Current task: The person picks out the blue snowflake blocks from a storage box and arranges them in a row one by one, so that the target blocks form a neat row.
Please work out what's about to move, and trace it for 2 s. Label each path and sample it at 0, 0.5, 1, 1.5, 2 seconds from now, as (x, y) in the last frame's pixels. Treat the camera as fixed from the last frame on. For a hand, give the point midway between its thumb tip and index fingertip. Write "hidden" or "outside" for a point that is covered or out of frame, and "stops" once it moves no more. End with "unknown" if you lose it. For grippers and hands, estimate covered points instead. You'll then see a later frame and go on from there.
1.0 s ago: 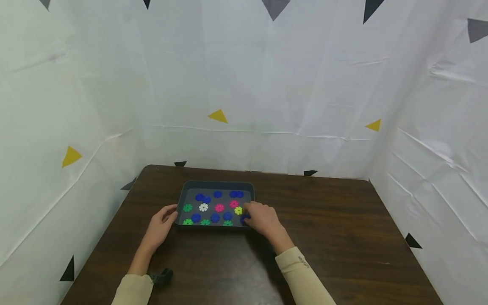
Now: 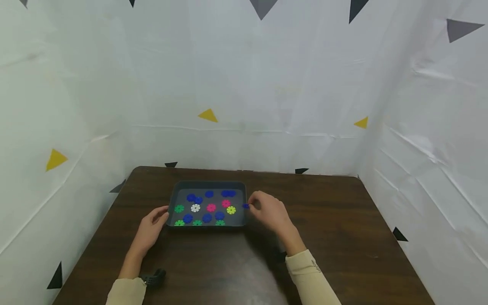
blue snowflake block: (246, 206) (254, 200) (258, 202) stops
right hand: (250, 203) (261, 197) (263, 199) (263, 200) (259, 194)

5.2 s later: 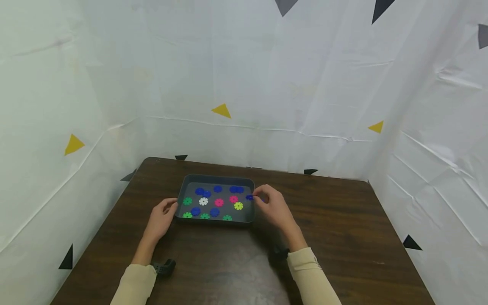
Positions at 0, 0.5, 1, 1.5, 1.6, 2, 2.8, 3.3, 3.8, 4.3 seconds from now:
blue snowflake block: (250, 197) (269, 193) (277, 200) (274, 203) stops
right hand: (255, 195) (274, 191) (282, 198) (278, 200) (278, 200) (278, 200) (278, 197) (257, 194) (229, 203) (218, 208)

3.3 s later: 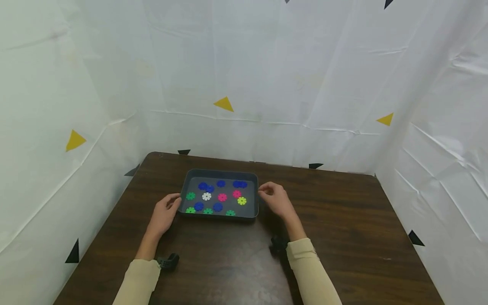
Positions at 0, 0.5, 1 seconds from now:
right hand: (261, 190) (233, 198) (221, 203)

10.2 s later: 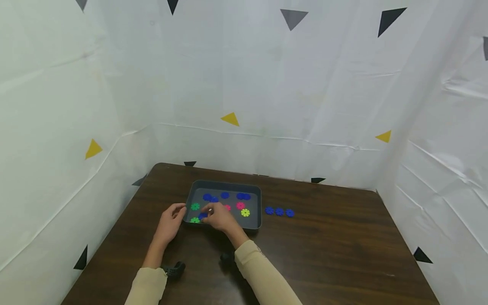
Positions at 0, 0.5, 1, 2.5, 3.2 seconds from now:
blue snowflake block: (203, 216) (202, 216) (203, 216) (203, 216) (211, 210)
right hand: (205, 214) (206, 215) (206, 213) (208, 210) (216, 208)

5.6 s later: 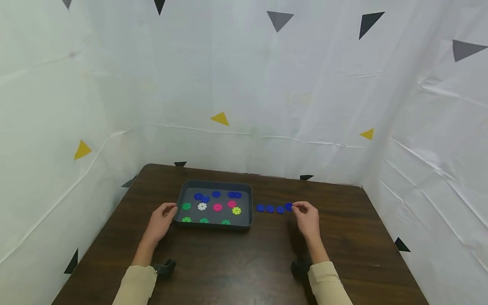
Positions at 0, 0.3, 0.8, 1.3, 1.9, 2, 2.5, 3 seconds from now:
right hand: (292, 203) (294, 205) (292, 205) (294, 205) (296, 203) (295, 203) (283, 195) (255, 188)

